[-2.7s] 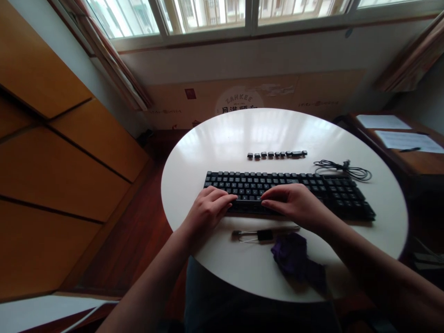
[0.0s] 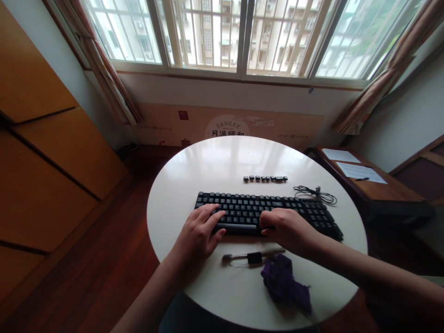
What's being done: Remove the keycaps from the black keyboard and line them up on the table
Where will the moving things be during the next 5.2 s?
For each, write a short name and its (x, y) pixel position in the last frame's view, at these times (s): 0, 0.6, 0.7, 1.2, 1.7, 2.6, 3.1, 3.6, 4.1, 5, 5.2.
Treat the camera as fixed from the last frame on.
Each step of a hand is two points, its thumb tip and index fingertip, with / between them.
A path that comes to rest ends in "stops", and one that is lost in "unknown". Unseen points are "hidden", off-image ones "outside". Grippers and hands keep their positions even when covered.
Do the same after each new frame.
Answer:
small black keycap: (246, 179) (246, 179) (246, 179) (246, 179) (246, 179) (272, 225) stops
small black keycap: (252, 179) (252, 179) (252, 179) (252, 179) (252, 179) (252, 179) (252, 179) (252, 179) (252, 177) (278, 227) (278, 229)
right hand: (266, 231)/(264, 228) (265, 229)/(263, 229) (266, 229)/(263, 229) (263, 228)/(265, 237) (253, 178)/(249, 178) (273, 230)/(271, 230) (269, 228)/(273, 235) (260, 181)/(257, 182) (253, 180)/(252, 180) (279, 229)/(279, 233) (285, 233)/(278, 231)

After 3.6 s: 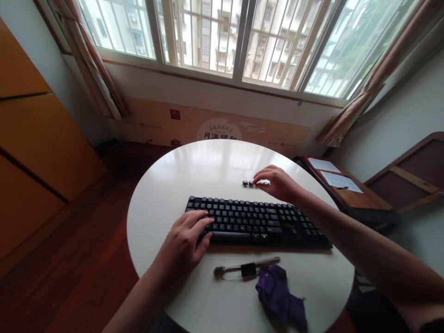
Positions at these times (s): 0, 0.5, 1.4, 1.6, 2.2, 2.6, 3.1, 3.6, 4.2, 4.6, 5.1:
small black keycap: (245, 183) (247, 183) (273, 236) stops
small black keycap: (250, 183) (250, 183) (250, 183) (250, 183) (251, 184) (253, 183) (284, 233) (280, 236) stops
small black keycap: (258, 184) (258, 184) (258, 184) (258, 184) (258, 184) (258, 184) (258, 184) (258, 184) (258, 184) (256, 183) (268, 194)
right hand: (256, 188)/(253, 189) (248, 186)/(247, 186) (275, 239)/(275, 243) (280, 243)/(274, 241) (252, 185)/(251, 184) (255, 186)/(254, 186) (288, 238)/(287, 240) (284, 238)/(282, 243) (286, 252)/(278, 241) (259, 185)/(257, 181) (270, 199)/(269, 197)

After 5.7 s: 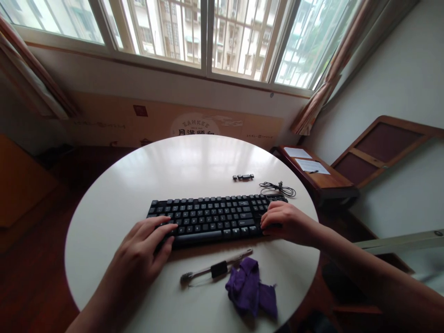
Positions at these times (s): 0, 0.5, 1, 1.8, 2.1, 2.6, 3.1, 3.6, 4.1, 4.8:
small black keycap: (263, 225) (258, 214) hidden hidden hidden hidden hidden hidden hidden hidden
small black keycap: (235, 178) (235, 178) (235, 178) (237, 182) (268, 218) (267, 218) hidden hidden hidden hidden
small black keycap: (240, 178) (240, 178) (240, 178) (240, 178) (240, 178) (240, 178) (240, 178) (240, 178) (240, 178) (260, 202)
left hand: (170, 239)/(176, 226) (169, 239)/(175, 227) (166, 240)/(174, 228) (166, 239)/(172, 227) (166, 239)/(173, 226) (167, 239)/(172, 227) (167, 238)/(172, 226) (166, 239)/(170, 224) (166, 241)/(174, 223) (172, 241)/(174, 216)
right hand: (263, 231)/(264, 233) (266, 237)/(263, 236) (265, 224)/(253, 220) (239, 189)/(236, 187) (274, 225)/(268, 223) (274, 232)/(265, 207) (274, 231)/(264, 209) (279, 247)/(256, 221) (241, 176)/(237, 169) (265, 206)/(259, 205)

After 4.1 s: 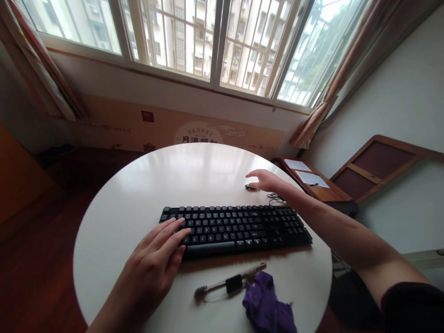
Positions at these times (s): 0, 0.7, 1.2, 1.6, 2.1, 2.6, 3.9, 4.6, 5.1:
small black keycap: (248, 187) (274, 212) (285, 235) (285, 236) hidden hidden hidden hidden hidden
wide black keycap: (253, 189) (253, 189) (253, 189) (253, 189) (253, 189) (255, 187) (296, 236) stops
small black keycap: (260, 187) (260, 187) (260, 187) (260, 187) (260, 187) (260, 187) (260, 187) (270, 181) (308, 232)
left hand: (183, 249)/(190, 230) (188, 250)/(189, 223) (190, 248)/(188, 223) stops
right hand: (251, 185)/(247, 178) (279, 217)/(273, 216) (291, 238)/(284, 235) (289, 241)/(283, 239) (271, 194)/(262, 188) (259, 192)/(256, 191) (297, 203)/(288, 198) (271, 186)/(268, 184) (310, 236)/(302, 233)

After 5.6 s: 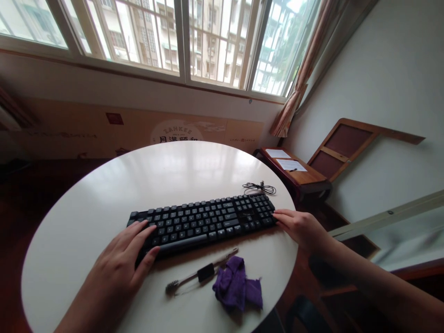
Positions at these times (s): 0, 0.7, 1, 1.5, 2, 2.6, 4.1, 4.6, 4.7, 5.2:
purple cloth: (236, 284) (236, 284) (232, 288) (127, 244) (115, 242) (138, 215) hidden (154, 226) (204, 213) (253, 238)
left hand: (155, 250)/(154, 226) (148, 247)/(148, 227) (109, 259)/(111, 242) (96, 300)/(109, 283) (93, 298)/(111, 289) (125, 231)/(134, 213) (125, 226)/(137, 212) (125, 225)/(137, 212) (125, 225)/(137, 212) (134, 228)/(142, 211)
right hand: (279, 221)/(271, 217) (279, 259)/(259, 236) (245, 306)/(232, 302) (147, 257)/(134, 259) (114, 250)/(120, 249) (129, 230)/(126, 226) (271, 198)/(267, 196) (158, 242)/(156, 237) (210, 224)/(203, 219) (265, 242)/(255, 237)

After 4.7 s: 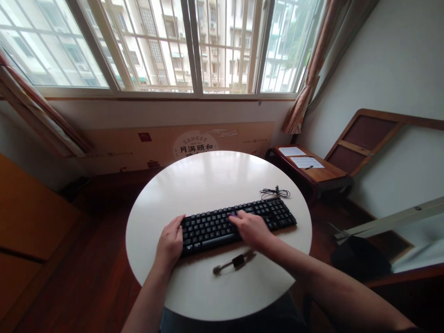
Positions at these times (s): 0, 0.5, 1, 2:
black keyboard: (238, 225) (239, 223) (242, 219) (256, 192)
purple cloth: (232, 216) (273, 234) (265, 266) (265, 266)
left hand: (180, 226)/(184, 216) (187, 228)/(188, 216) (203, 234)/(203, 212) (258, 209)/(248, 199)
right hand: (238, 224)/(232, 220) (282, 237)/(274, 233) (271, 245)/(262, 241) (242, 189)/(245, 182)

